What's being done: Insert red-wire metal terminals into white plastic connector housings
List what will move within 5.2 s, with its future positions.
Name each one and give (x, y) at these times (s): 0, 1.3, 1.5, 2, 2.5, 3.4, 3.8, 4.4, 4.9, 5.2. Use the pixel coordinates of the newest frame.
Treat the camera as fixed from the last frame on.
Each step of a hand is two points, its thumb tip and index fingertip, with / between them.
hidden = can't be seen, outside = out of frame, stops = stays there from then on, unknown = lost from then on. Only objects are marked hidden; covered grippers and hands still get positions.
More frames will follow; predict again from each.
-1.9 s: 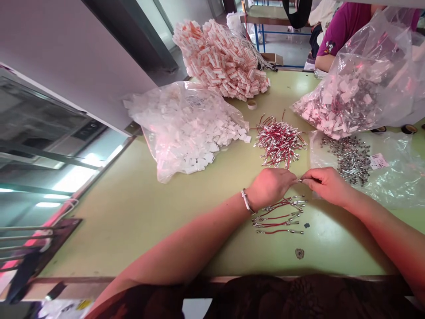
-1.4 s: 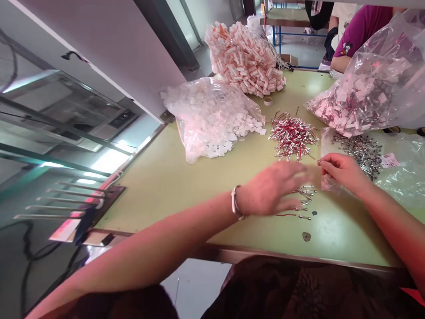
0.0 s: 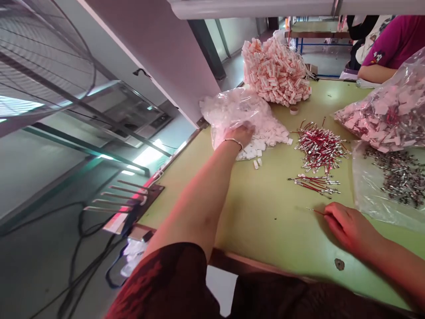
white plastic connector housing: hidden hidden (314, 200) (318, 205) (323, 213) (306, 235) stops
white plastic connector housing: hidden hidden hidden hidden hidden hidden (291, 183) (301, 190) (301, 189) (303, 194)
short red wire with metal terminals: (319, 212) (330, 210) (334, 208) (327, 205) (327, 211) (329, 238) stops
short red wire with metal terminals: hidden hidden hidden hidden hidden hidden (309, 191) (313, 196) stops
right hand: (327, 216)/(324, 220) (330, 211)/(324, 216) (335, 210)/(327, 213) (332, 208)/(329, 214) (329, 213)/(332, 223) (311, 188)/(312, 189) (316, 192)/(317, 197) (316, 199)/(320, 208) (319, 200)/(316, 206) (320, 200)/(320, 208)

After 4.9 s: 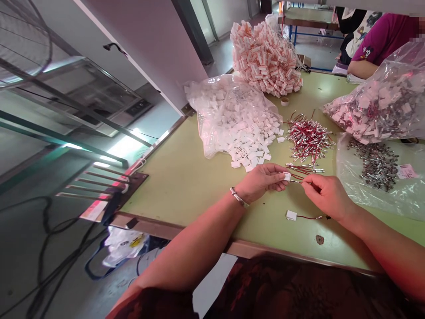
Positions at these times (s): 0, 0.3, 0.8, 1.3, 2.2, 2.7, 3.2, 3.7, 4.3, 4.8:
white plastic connector housing: (288, 176) (289, 180) (291, 187) (284, 209) stops
white plastic connector housing: hidden hidden hidden hidden (283, 176) (288, 183) (290, 190) (282, 193) stops
white plastic connector housing: hidden hidden hidden hidden hidden hidden hidden hidden (279, 170) (284, 179)
short red wire with metal terminals: (299, 182) (300, 182) (299, 188) (304, 211) stops
short red wire with metal terminals: hidden hidden hidden hidden (295, 182) (296, 184) (297, 191) (299, 197) stops
left hand: (291, 176)/(288, 174) (294, 184)/(292, 178) (299, 189)/(295, 188) (258, 165)/(258, 162) (286, 171)/(285, 170) (296, 185)/(289, 182) (297, 191)/(291, 190) (266, 167)/(271, 168) (281, 173)/(282, 168) (286, 184)/(287, 179)
right hand: (303, 186)/(301, 191) (305, 186)/(305, 193) (300, 193)/(303, 200) (299, 181)/(299, 184) (299, 184)/(298, 191) (302, 185)/(302, 191) (299, 193)/(299, 200) (297, 180)/(295, 181) (301, 180)/(302, 185) (301, 184)/(301, 191)

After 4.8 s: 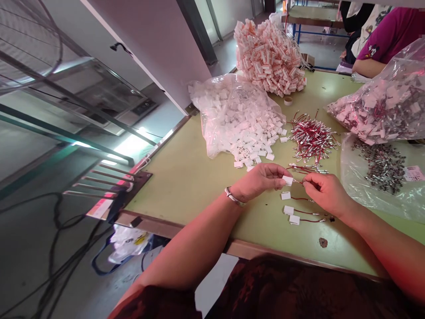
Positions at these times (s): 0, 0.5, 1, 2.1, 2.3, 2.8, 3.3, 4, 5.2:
white plastic connector housing: (288, 180) (293, 190) (285, 206) stops
white plastic connector housing: hidden hidden hidden (288, 176) (290, 178) (291, 191) (288, 200) stops
white plastic connector housing: hidden hidden hidden hidden hidden hidden hidden (285, 169) (291, 175)
short red wire with metal terminals: (300, 183) (301, 191) (304, 204) (304, 204) (304, 204) (304, 204) (304, 204) (304, 204) hidden
short red wire with metal terminals: hidden hidden (302, 172) (298, 182) (300, 181) (300, 189) (308, 202) (308, 202) hidden
short red wire with metal terminals: hidden hidden hidden hidden hidden hidden (299, 171) (301, 175) (301, 183)
left hand: (289, 185)/(291, 179) (298, 196)/(296, 192) (270, 160)/(275, 163) (290, 170)/(290, 170) (294, 175)/(291, 175) (296, 177)/(290, 175) (280, 162)/(284, 164) (287, 168)/(290, 159) (293, 175)/(296, 171)
right hand: (305, 185)/(305, 192) (304, 194)/(302, 200) (307, 174)/(307, 176) (301, 184)/(307, 193) (303, 184)/(308, 192) (302, 193)/(303, 201) (306, 172)/(306, 176) (304, 181)/(306, 186) (303, 186)/(304, 195)

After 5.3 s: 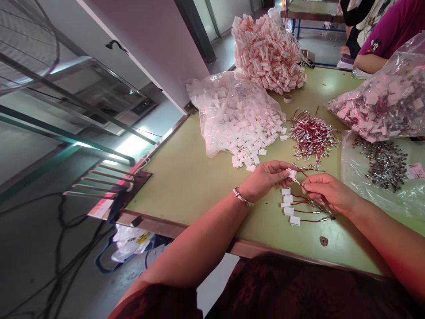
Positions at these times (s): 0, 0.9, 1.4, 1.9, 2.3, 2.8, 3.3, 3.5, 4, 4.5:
white plastic connector housing: (292, 174) (295, 189) (296, 185) (297, 186) (297, 210) stops
white plastic connector housing: hidden hidden hidden hidden (250, 168) (257, 168) (286, 170) (289, 172) (297, 181) (293, 184)
short red wire with metal terminals: (301, 183) (303, 193) (304, 186) (305, 186) (313, 212) stops
short red wire with metal terminals: hidden hidden hidden hidden hidden (300, 170) (301, 172) (298, 178) (305, 185) (302, 186)
left hand: (294, 175)/(296, 171) (301, 191)/(295, 188) (301, 186)/(297, 184) (302, 187)/(300, 186) (249, 172)/(255, 167) (259, 171)/(260, 170) (288, 169)/(286, 166) (290, 172)/(290, 168) (297, 181)/(299, 179) (288, 171)/(291, 167)
right hand: (303, 186)/(305, 195) (301, 195)/(307, 202) (303, 186)/(309, 196) (304, 188)/(306, 197) (304, 174)/(301, 175) (304, 171)/(304, 172) (305, 176)/(306, 182) (301, 181)/(303, 190) (298, 186)/(305, 194) (298, 190)/(306, 202)

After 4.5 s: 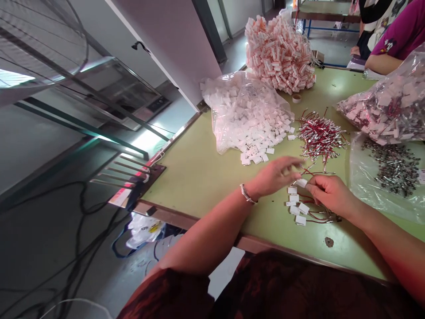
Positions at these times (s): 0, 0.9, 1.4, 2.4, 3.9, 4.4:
white plastic connector housing: (301, 183) (289, 219) stops
white plastic connector housing: hidden hidden (295, 168) (302, 180) (296, 215) (296, 215)
short red wire with metal terminals: (309, 185) (311, 218) (311, 218) hidden hidden hidden
short red wire with metal terminals: hidden (304, 174) (312, 175) (308, 180) (315, 216) (315, 216)
left hand: (296, 170)/(299, 166) (270, 153)/(275, 150) (296, 169)/(301, 165) (306, 180)/(301, 179) (296, 167)/(297, 166) (302, 174)/(303, 170)
right hand: (305, 189)/(313, 201) (311, 173)/(304, 175) (314, 178)/(313, 185) (313, 181)/(313, 189) (310, 182)/(309, 184) (308, 182)/(309, 186)

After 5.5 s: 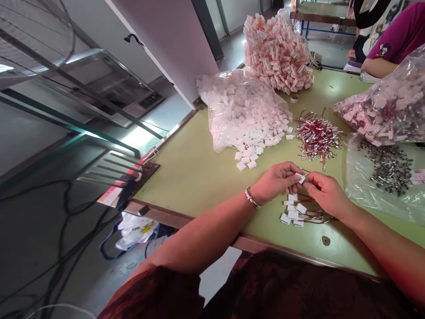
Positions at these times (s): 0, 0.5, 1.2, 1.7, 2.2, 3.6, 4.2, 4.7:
white plastic connector housing: hidden hidden hidden (289, 169) (293, 171) (299, 191) (298, 195) (298, 195)
short red wire with metal terminals: (305, 170) (305, 170) (304, 169) (303, 176) (303, 177) (317, 198) stops
left hand: (306, 177)/(302, 176) (303, 173)/(300, 173) (255, 167)/(255, 163) (288, 164)/(287, 165) (295, 169)/(296, 167) (302, 191)/(304, 191) (324, 160)/(321, 168) (318, 153)/(317, 160)
right hand: (304, 183)/(303, 188) (305, 180)/(309, 190) (309, 171)/(308, 173) (308, 177)/(309, 181) (305, 179)/(308, 187) (327, 163)/(329, 172) (319, 173)/(320, 178) (394, 167)/(395, 167)

